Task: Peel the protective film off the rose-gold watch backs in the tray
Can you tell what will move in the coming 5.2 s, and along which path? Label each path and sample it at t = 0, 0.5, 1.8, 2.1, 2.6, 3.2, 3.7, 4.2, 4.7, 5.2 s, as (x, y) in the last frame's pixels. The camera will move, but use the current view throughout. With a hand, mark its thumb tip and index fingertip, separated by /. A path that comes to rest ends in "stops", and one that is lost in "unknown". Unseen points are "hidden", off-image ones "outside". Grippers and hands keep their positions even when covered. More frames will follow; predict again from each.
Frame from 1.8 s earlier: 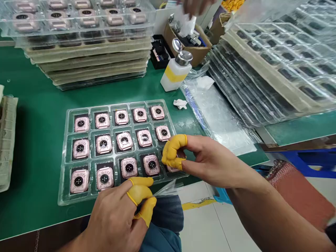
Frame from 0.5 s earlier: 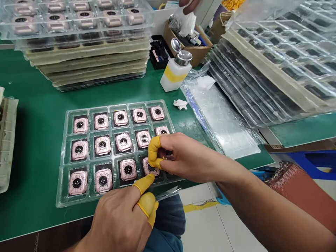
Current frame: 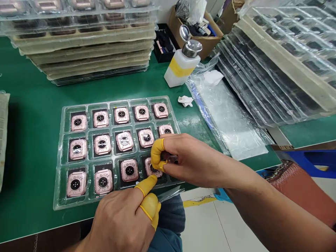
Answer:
transparent plastic backing strip: (170, 194) (170, 194) (178, 215) (188, 209) (189, 206) (200, 195) (201, 192) (201, 191) (197, 191) (199, 227)
left hand: (150, 202)/(154, 202) (152, 202)/(154, 202) (158, 214)/(165, 223) (165, 211)/(173, 222) (169, 205)/(179, 215) (182, 200)/(183, 202) (181, 199)/(185, 200) (178, 197)/(183, 199) (178, 199)/(181, 205) (165, 232)/(171, 238)
right hand: (164, 162)/(159, 169) (163, 161)/(159, 167) (194, 212)/(192, 216) (200, 209)/(198, 202) (223, 205)/(234, 225) (193, 159)/(188, 163) (187, 159)/(186, 164) (186, 159)/(188, 165) (181, 162)/(180, 160) (185, 158)/(181, 160)

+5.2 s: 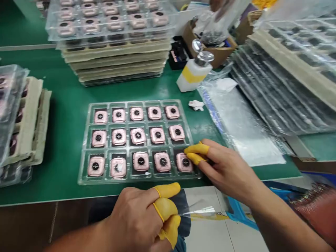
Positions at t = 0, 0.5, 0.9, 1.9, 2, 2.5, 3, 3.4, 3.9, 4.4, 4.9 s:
clear plastic tray of rose-gold watch backs: (138, 140) (154, 144) stops
transparent plastic backing strip: (198, 210) (134, 215) (122, 216) (126, 214) (124, 212) (118, 199) (119, 199) (118, 198) (121, 198) (119, 196) (102, 192)
left hand: (168, 211)/(173, 216) (112, 218)/(120, 228) (108, 217)/(115, 224) (104, 216)/(112, 220) (103, 216)/(111, 216) (101, 203)/(108, 203) (101, 202)/(108, 203) (100, 202)/(108, 203) (103, 202)/(110, 201) (100, 202)/(108, 202) (87, 190)/(93, 195)
right hand: (192, 156)/(187, 157) (172, 195)/(159, 180) (142, 218)/(126, 224) (129, 186)/(113, 192) (125, 178)/(112, 183) (122, 171)/(113, 177) (120, 171)/(112, 178) (121, 171)/(112, 177) (116, 167)/(114, 171) (113, 166)/(120, 174) (115, 189)/(105, 192)

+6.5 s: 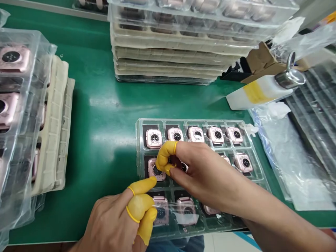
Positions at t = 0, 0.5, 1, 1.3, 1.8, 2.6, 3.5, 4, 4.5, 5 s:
transparent plastic backing strip: (177, 211) (178, 210) (178, 211) (180, 213) (178, 212) (178, 222) (200, 224) (201, 215) (203, 213) (203, 209)
left hand: (144, 207)/(150, 207) (142, 209)/(151, 207) (144, 207)/(152, 207) (151, 203)/(156, 206) (143, 204)/(150, 205) (151, 213)/(152, 195) (178, 216)/(185, 215) (171, 200)/(174, 213) (179, 196)/(181, 206) (176, 190)/(180, 200)
right hand: (173, 167)/(162, 170) (173, 165)/(163, 170) (173, 166)/(163, 171) (171, 166)/(164, 171) (161, 163)/(165, 171) (202, 214)/(186, 220) (213, 214)/(213, 233) (220, 209)/(219, 221) (200, 165)/(197, 168) (201, 162)/(194, 165)

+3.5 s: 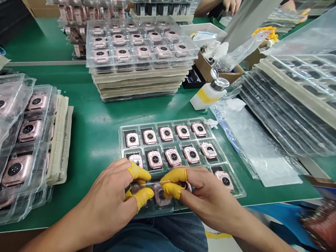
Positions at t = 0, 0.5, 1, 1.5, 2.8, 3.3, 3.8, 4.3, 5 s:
clear plastic tray of rose-gold watch backs: (174, 161) (174, 161) (174, 161) (174, 161) (174, 161) (174, 161) (161, 162) stops
transparent plastic backing strip: (159, 191) (159, 185) (164, 187) (165, 184) (166, 183) (163, 190) (171, 198) (170, 192) (162, 186)
left hand: (144, 188)/(149, 186) (143, 180)/(144, 189) (148, 176)/(152, 185) (147, 173)/(152, 181) (152, 172)/(149, 184) (149, 179)/(149, 187) (149, 188)/(157, 197) (158, 190)/(160, 194) (149, 181)/(158, 189)
right hand: (167, 184)/(167, 195) (170, 178)/(165, 183) (165, 154)/(160, 155) (168, 153)/(161, 155) (162, 154)/(163, 157) (189, 145)/(182, 144) (226, 180)/(220, 170) (179, 186)/(173, 190) (175, 178)/(168, 175)

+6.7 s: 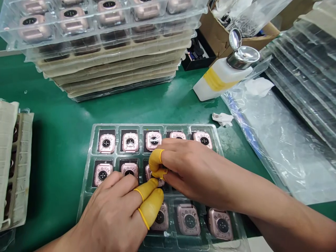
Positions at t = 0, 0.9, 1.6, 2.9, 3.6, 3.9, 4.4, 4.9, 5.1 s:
transparent plastic backing strip: (181, 220) (181, 219) outside outside (226, 235) (226, 231) (222, 231) (226, 243) (229, 250)
left hand: (153, 201)/(159, 198) (156, 206)/(159, 198) outside (170, 234)/outside (183, 206)/(186, 213) (187, 210)/(188, 213) (179, 209)/(182, 214) (179, 213)/(184, 220) (184, 222)/(190, 231)
right hand: (163, 168)/(156, 175) (160, 167)/(163, 174) outside (212, 177)/(208, 190) (198, 172)/(199, 181) (197, 173)/(200, 181) (190, 172)/(193, 174) (189, 164)/(194, 173) (219, 206)/(209, 195)

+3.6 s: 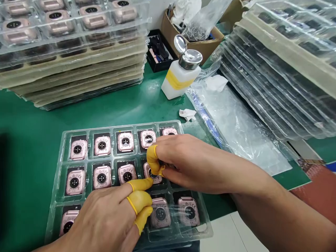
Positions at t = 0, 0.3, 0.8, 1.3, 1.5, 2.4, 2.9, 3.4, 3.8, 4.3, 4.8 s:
transparent plastic backing strip: (178, 220) (179, 216) (178, 217) (181, 227) (181, 233) (197, 234) (208, 211) (209, 206) (208, 206) (209, 208) (208, 212)
left hand: (143, 200)/(150, 206) (146, 203)/(153, 206) (141, 203)/(150, 208) (142, 207)/(150, 213) (145, 215)/(152, 222) (179, 219)/(177, 220) (172, 191)/(179, 198) (168, 192)/(178, 193) (166, 191)/(178, 191) (170, 192)/(176, 196) (164, 195)/(170, 204)
right hand: (163, 166)/(162, 175) (163, 167)/(163, 174) (157, 167)/(160, 170) (156, 160)/(161, 168) (173, 194)/(166, 186) (202, 213)/(199, 224) (197, 162)/(196, 167) (196, 163)/(197, 169) (192, 163)/(195, 170) (192, 163)/(195, 169) (191, 157)/(188, 158)

